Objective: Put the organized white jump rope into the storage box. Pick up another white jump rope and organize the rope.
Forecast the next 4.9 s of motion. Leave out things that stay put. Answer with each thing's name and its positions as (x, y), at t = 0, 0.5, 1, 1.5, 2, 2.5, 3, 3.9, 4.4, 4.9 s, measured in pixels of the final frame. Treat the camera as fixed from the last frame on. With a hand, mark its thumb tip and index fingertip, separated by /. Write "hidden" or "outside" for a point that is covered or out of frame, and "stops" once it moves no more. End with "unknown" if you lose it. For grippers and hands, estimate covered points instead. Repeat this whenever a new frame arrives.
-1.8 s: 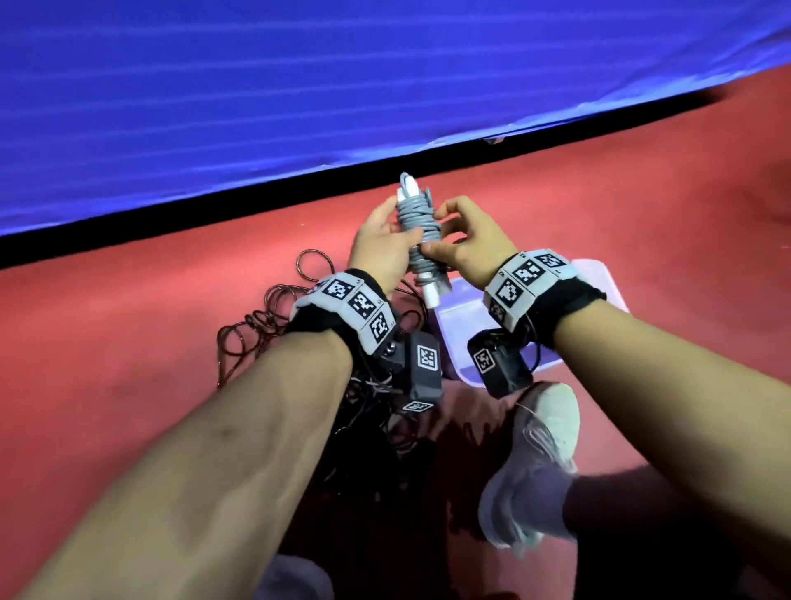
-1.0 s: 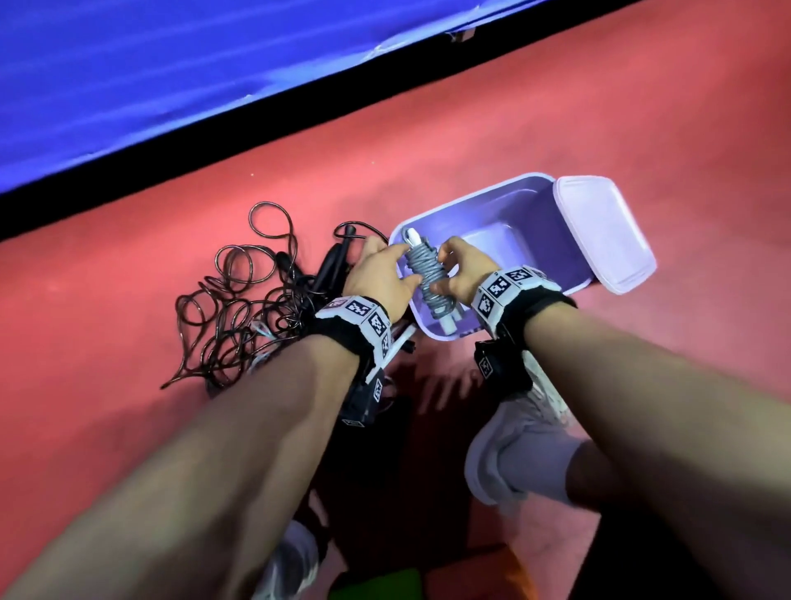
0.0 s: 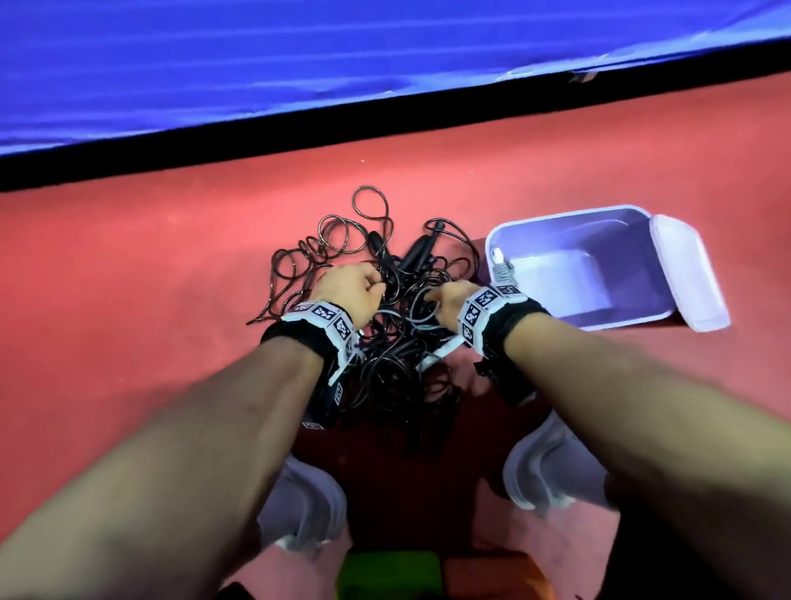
loose white-handled gray jump rope: (420, 322) (390, 319) hidden hidden hidden hidden hidden hidden hidden hidden
left hand: (378, 284)/(379, 287) (410, 288)/(368, 217) (375, 157)/(371, 191) unknown
right hand: (439, 308)/(424, 300) (403, 219)/(378, 182) unknown

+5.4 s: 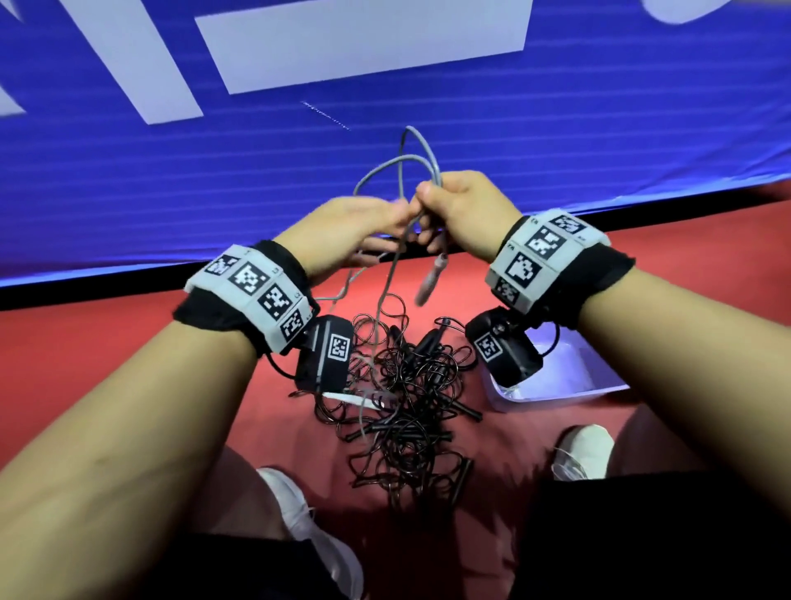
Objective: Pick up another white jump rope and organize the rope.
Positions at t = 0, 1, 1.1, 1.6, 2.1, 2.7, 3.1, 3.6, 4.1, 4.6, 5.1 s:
loose white-handled gray jump rope: (408, 229) (416, 257) (423, 253) (403, 242) (403, 253) (423, 268) (390, 288) (414, 254) (417, 265) (402, 284) (426, 271)
left hand: (415, 205)/(420, 224) (402, 281)/(419, 278) (405, 290)/(416, 290) (354, 160)/(364, 170) (378, 162)/(384, 191) (382, 236)/(384, 245) (346, 171)/(349, 187) (411, 230)/(386, 208) (372, 193)/(379, 189) (391, 240)/(402, 244) (408, 235)/(416, 241)
right hand: (418, 188)/(413, 214) (423, 160)/(417, 188) (444, 135)/(433, 166) (418, 152)/(420, 202) (403, 200)/(398, 227) (477, 143)/(461, 163) (378, 273)/(388, 278) (422, 180)/(430, 211) (437, 203)/(438, 199) (416, 185)/(416, 208) (439, 177)/(455, 182)

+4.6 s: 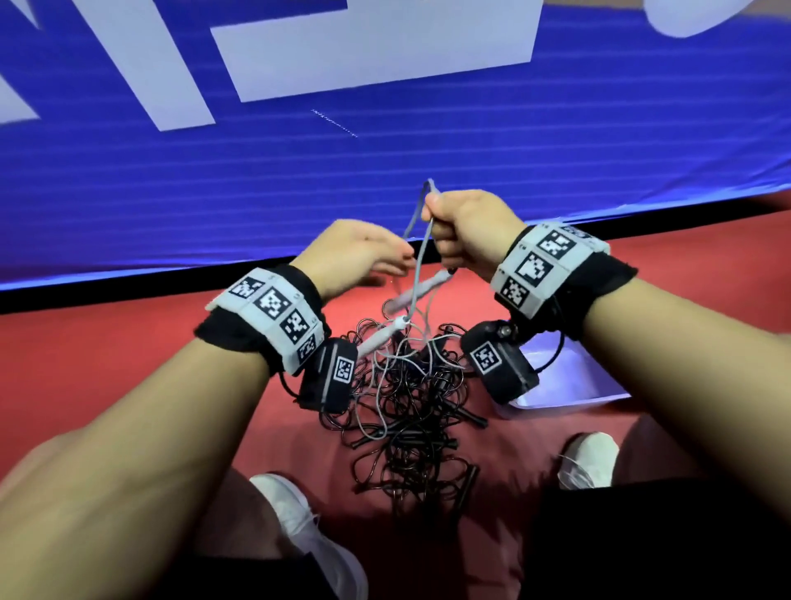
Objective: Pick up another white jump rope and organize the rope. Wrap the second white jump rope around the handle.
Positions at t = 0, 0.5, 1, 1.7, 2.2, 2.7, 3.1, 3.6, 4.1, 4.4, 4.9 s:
loose white-handled gray jump rope: (414, 291) (438, 277) (416, 296) (432, 268) (436, 266) (431, 262) (420, 258) (416, 251) (416, 238) (415, 219) (377, 187)
left hand: (403, 247)/(414, 251) (420, 242)/(429, 248) (412, 224)/(417, 238) (426, 273)/(439, 266) (451, 269)/(461, 255) (434, 269)/(451, 248) (423, 264)/(441, 245) (421, 262)/(431, 223) (406, 275)/(423, 222) (394, 254)/(412, 209) (381, 205)/(375, 172)
right hand: (428, 193)/(429, 215) (452, 185)/(468, 190) (400, 258)/(411, 255) (452, 187)/(443, 197) (459, 183)/(454, 201) (499, 156)/(491, 159) (449, 177)/(431, 178) (450, 184)/(437, 196) (466, 180)/(448, 182) (469, 152)/(464, 169) (413, 226)/(411, 243)

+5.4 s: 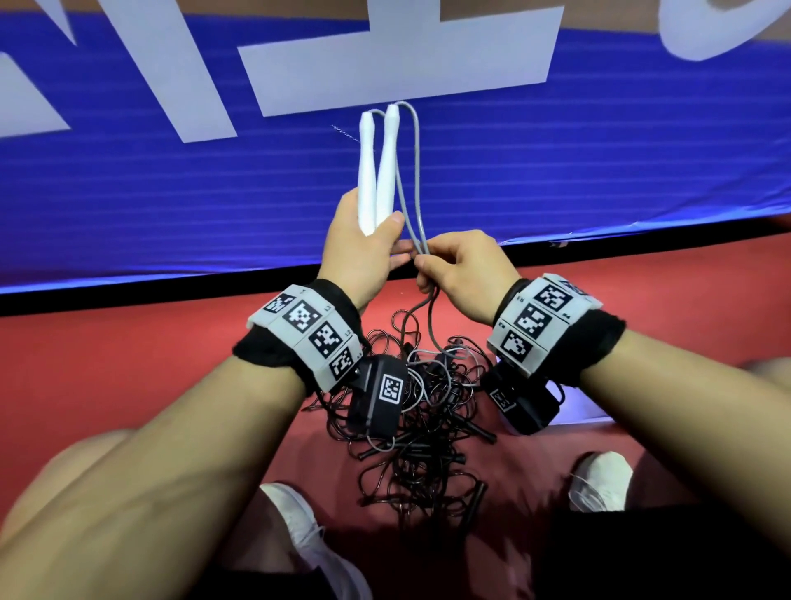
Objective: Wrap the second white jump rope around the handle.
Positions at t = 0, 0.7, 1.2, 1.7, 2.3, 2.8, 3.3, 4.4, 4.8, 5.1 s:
loose white-handled gray jump rope: (383, 198) (368, 198) (348, 213) (437, 296) (430, 205) (390, 212) (370, 207) (444, 295) (450, 242) (412, 211)
left hand: (394, 214)/(384, 191) (381, 199)/(380, 189) (345, 231)/(340, 187) (458, 311)/(466, 286) (408, 209)/(429, 192) (394, 213)/(376, 233) (363, 220)/(351, 231) (424, 310)/(409, 311) (422, 281)/(442, 240) (408, 256)/(404, 243)
right hand: (416, 255)/(412, 274) (395, 283)/(403, 296) (426, 267)/(428, 271) (439, 240)/(436, 241) (426, 252)/(420, 269) (406, 271)/(404, 285) (400, 276)/(409, 293) (457, 235)/(461, 239) (464, 254)/(458, 249) (416, 254)/(412, 290)

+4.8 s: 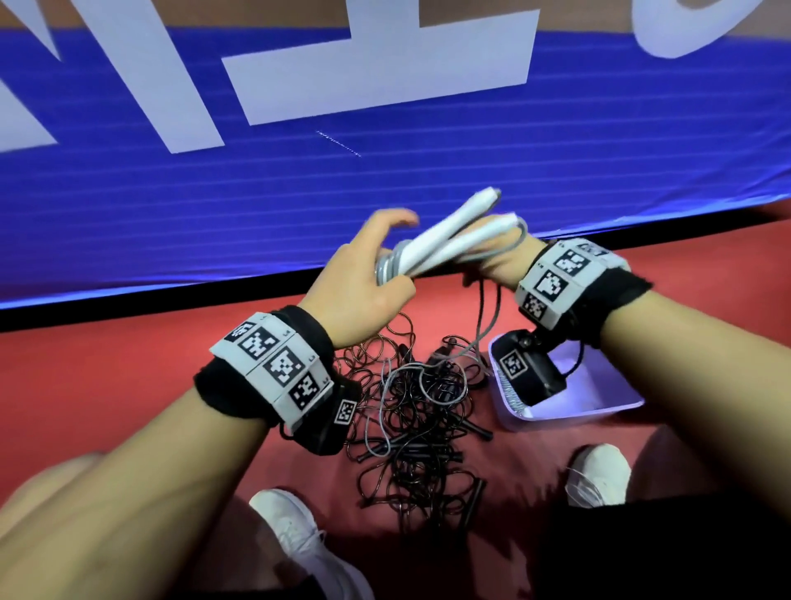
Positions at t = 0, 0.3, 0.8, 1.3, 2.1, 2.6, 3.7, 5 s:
loose white-handled gray jump rope: (435, 242) (396, 213) (388, 205) (369, 204) (385, 249) (389, 269) (384, 215) (378, 216)
left hand: (407, 281)/(425, 240) (392, 257)/(389, 244) (399, 241)/(358, 244) (372, 224)/(359, 236) (396, 278)/(350, 270) (370, 287)/(352, 278) (383, 230)/(383, 221) (374, 234)/(364, 230)
right hand: (450, 254)/(444, 249) (402, 255)/(399, 290) (393, 254)/(385, 255) (381, 261)/(397, 285) (419, 247)/(416, 267) (425, 253)/(441, 269) (402, 273)/(395, 283) (403, 256)/(393, 275)

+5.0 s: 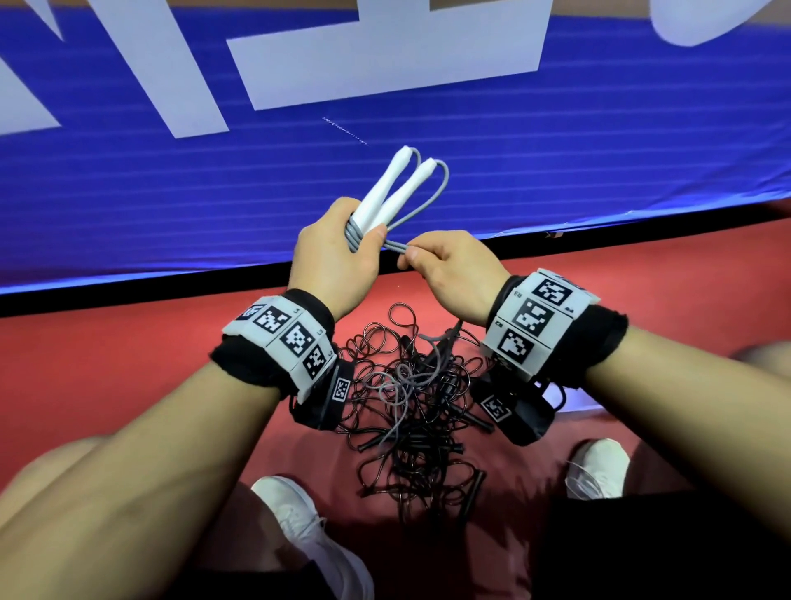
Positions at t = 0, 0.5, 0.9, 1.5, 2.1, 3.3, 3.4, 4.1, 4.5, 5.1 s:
loose white-handled gray jump rope: (384, 204) (361, 195) (395, 240) (399, 264) (445, 232) (380, 202) (381, 201) (402, 256) (398, 265) (437, 225)
left hand: (380, 223)/(370, 218) (358, 210)/(340, 218) (393, 255)/(370, 251) (389, 280)/(364, 276) (432, 250)/(441, 208) (384, 219)/(368, 221) (380, 217)/(364, 220) (425, 274)/(384, 264) (393, 280)/(370, 277) (423, 245)/(427, 204)
right hand: (409, 245)/(399, 265) (408, 249)/(411, 275) (431, 222)/(430, 248) (434, 237)/(447, 256) (456, 242)/(449, 245) (402, 245)/(403, 265) (405, 245)/(402, 266) (426, 233)/(422, 260) (448, 239)/(452, 254) (426, 254)/(418, 268)

